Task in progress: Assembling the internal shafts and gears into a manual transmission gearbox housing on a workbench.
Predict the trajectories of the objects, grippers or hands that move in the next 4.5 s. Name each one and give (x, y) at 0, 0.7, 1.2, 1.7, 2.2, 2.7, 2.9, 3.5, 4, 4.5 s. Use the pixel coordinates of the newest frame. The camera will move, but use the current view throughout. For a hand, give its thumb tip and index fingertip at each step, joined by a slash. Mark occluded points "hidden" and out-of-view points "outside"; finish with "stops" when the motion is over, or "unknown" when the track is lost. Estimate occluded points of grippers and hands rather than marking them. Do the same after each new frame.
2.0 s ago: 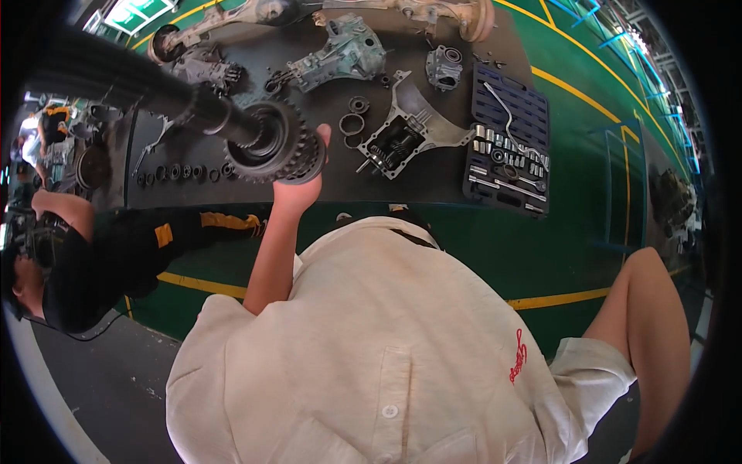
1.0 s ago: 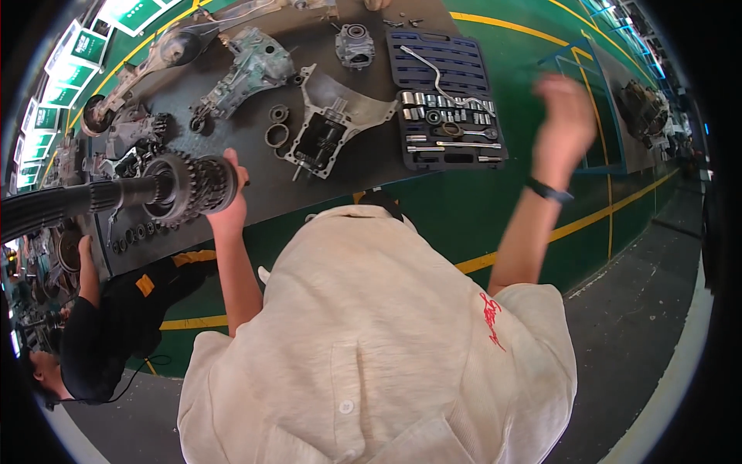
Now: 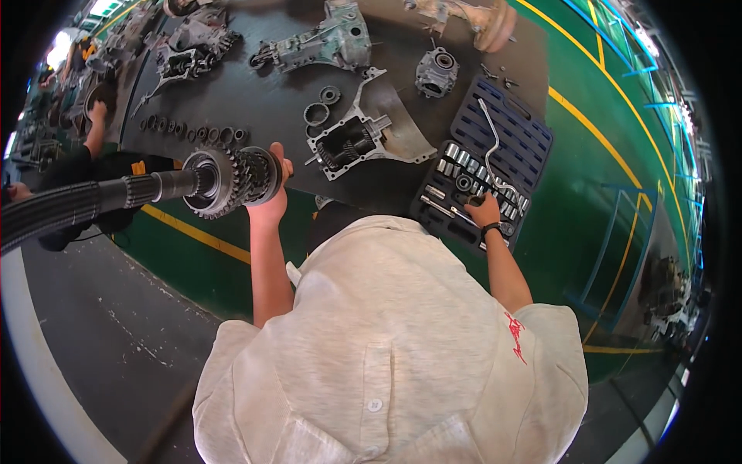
long splined transmission shaft with gears: (199, 182) (184, 215) (196, 220) (223, 162) (267, 117) (260, 102) (252, 92) (157, 74) (64, 122) (33, 157)
dark toothed synchronizer hub: (330, 95) (330, 95) (337, 103) outside (48, 129) (81, 162) (99, 143) (76, 139) hidden hidden
left hand: (277, 152)/(280, 169) (233, 175)/(238, 194) (230, 182)/(231, 188) (250, 155)/(249, 153) (268, 149)/(263, 138) (258, 147)/(254, 139) (252, 144)/(248, 136) (187, 132)/(187, 128) (151, 134)/(153, 126) (151, 183)/(158, 150)
right hand: (466, 206)/(482, 198) (355, 111)/(343, 94) (344, 103)/(330, 93) outside unknown

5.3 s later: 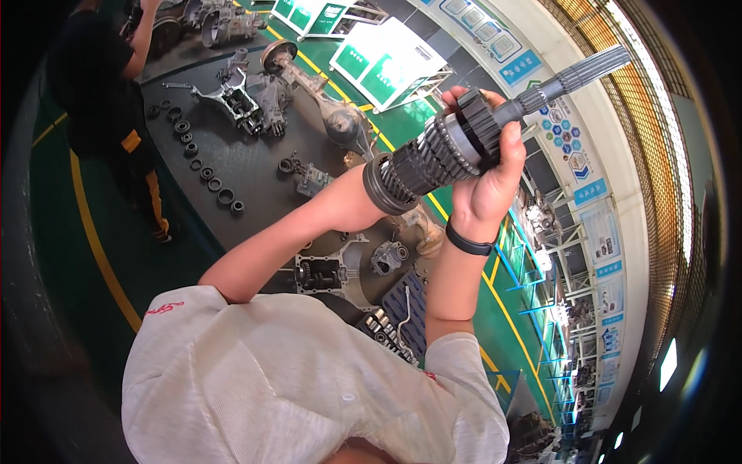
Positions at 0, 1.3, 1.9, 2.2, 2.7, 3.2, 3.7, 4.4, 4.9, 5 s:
long splined transmission shaft with gears: (446, 148) (418, 184) (428, 188) (430, 188) (425, 183) (426, 188) (368, 173) (311, 162) (300, 182) (303, 190)
dark toothed synchronizer hub: (479, 122) hidden hidden hidden hidden hidden (434, 258) (378, 329) (367, 366) (370, 362)
left hand: (407, 206)/(411, 178) (386, 223)/(385, 208) (388, 227)/(387, 216) (390, 228)/(391, 213) (385, 222)/(382, 208) (385, 224)/(385, 208) (360, 223)/(364, 214) (343, 209)/(315, 224) (327, 209)/(300, 234) (328, 215)/(301, 240)
right hand: (513, 123)/(483, 95) (413, 212)/(422, 151) (424, 217)/(425, 153) (429, 221)/(426, 162) (407, 212)/(423, 169) (391, 224)/(405, 182) (457, 262)/(440, 245) (381, 327)/(375, 316) (366, 363)/(364, 362) (368, 360)/(365, 359)

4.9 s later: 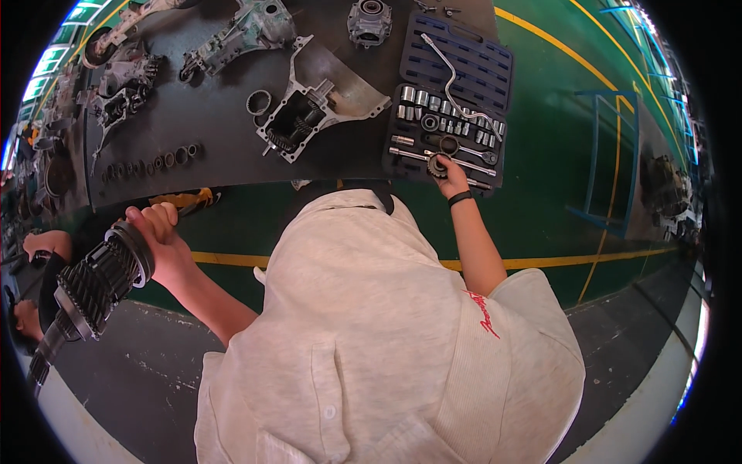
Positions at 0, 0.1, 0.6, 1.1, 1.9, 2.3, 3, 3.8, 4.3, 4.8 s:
long splined transmission shaft with gears: (87, 296) (91, 300) (102, 302) (95, 291) (94, 285) (122, 240) (197, 95) (194, 123) (194, 124) (183, 132)
dark toothed synchronizer hub: (438, 166) (439, 159) (431, 149) (431, 144) (426, 149) stops
silver ball bearing: (430, 122) (430, 122) (430, 122) (430, 122) (430, 122) (391, 111) hidden (73, 370) (81, 400) (395, 172)
left hand: (130, 205)/(152, 238) (135, 209)/(158, 243) (147, 211)/(170, 245) (144, 200)/(166, 228) (152, 195)/(172, 232) (187, 180)/(199, 187) (232, 124)/(215, 106) (224, 178)/(214, 153) (221, 182)/(213, 160) (231, 163)/(227, 154)
right hand: (440, 155)/(438, 154) (440, 151)/(438, 149) (429, 146)/(436, 141) (446, 139)/(436, 137) (427, 149)/(434, 136) (422, 131)/(426, 107) unknown

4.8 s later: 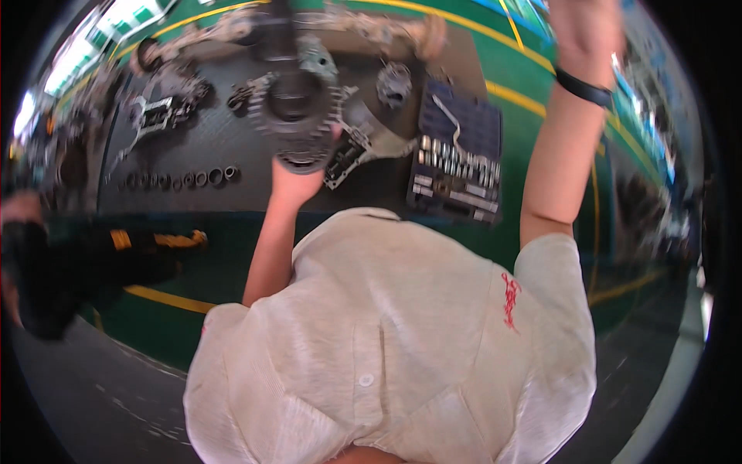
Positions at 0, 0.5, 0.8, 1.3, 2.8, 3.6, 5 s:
long splined transmission shaft with gears: (294, 104) (194, 119) (167, 187) (153, 260) (106, 245) (130, 230) (314, 92)
silver ball bearing: (446, 164) (466, 178) (448, 170) hidden (454, 168) stops
left hand: (327, 141)/(327, 132) (279, 105)/(272, 145) (252, 133)/(254, 176) (218, 184)/(233, 221) (157, 190)/(167, 220) (185, 174)/(193, 206) (289, 127)/(285, 122)
right hand: outside (455, 174)/(463, 179) (442, 173)/(454, 170) (444, 176)/(458, 174) (362, 185)/(357, 169) (328, 150)/(328, 140) (331, 89)/(295, 60)

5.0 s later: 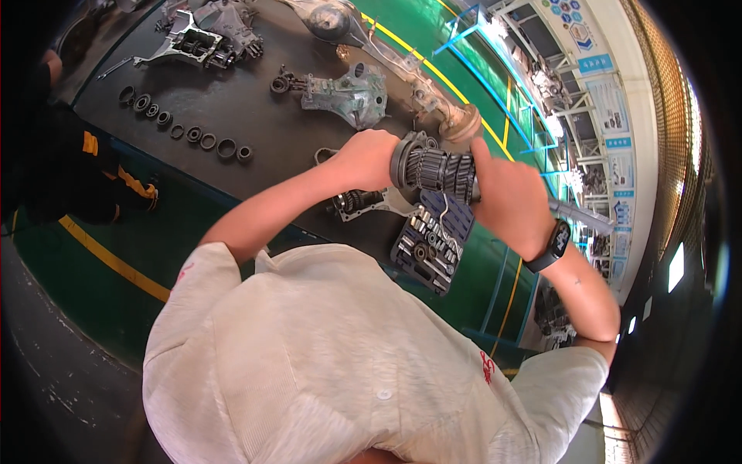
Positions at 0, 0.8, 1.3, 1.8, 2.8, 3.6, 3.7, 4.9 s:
long splined transmission shaft with gears: (454, 174) (434, 207) (486, 202) (504, 178) (528, 182) (534, 195) (536, 196) (512, 185)
left hand: (397, 173)/(390, 164) (428, 180)/(427, 172) (503, 168)/(509, 162) (454, 243)/(465, 198) (470, 212)/(461, 204) (485, 225)/(477, 212) (490, 230)/(483, 207) (487, 217)/(470, 195)
right hand: (481, 191)/(478, 156) (408, 231)/(428, 207) (452, 219)/(470, 189) (471, 205)/(488, 177) (525, 216)/(502, 168) (533, 227)/(514, 177) (535, 225)/(513, 176) (623, 233)/(650, 199)

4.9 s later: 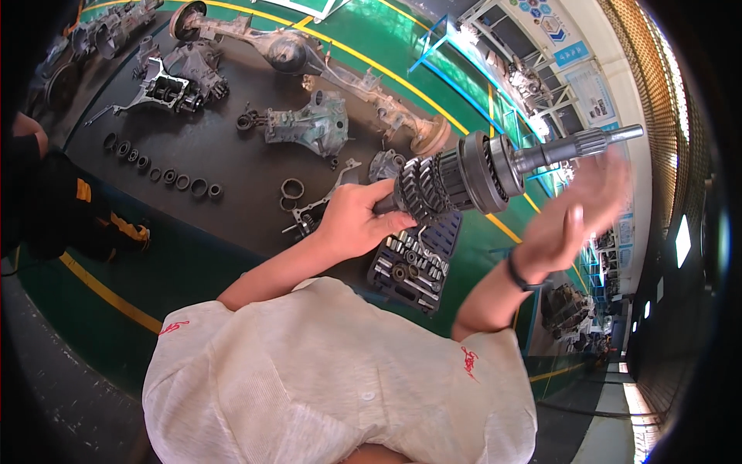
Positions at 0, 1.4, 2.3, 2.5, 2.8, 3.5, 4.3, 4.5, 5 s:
long splined transmission shaft with gears: (446, 183) (334, 230) (332, 233) (340, 233) (360, 221) (386, 225) (437, 253) (441, 237) (464, 239)
left hand: (417, 224)/(402, 204) (328, 240)/(310, 252) (328, 241)/(304, 254) (338, 237)/(309, 249) (369, 222)/(334, 210) (403, 214)/(407, 192) (488, 237)/(497, 225) (502, 236)/(508, 228) (309, 231)/(284, 208)
right hand: (585, 207)/(620, 155) (366, 221)/(369, 215) (365, 224)/(366, 219) (370, 229)/(372, 223) (365, 241)/(366, 230) (347, 238)/(358, 222) (396, 240)/(415, 222) (412, 237)/(425, 224) (419, 247)/(430, 238)

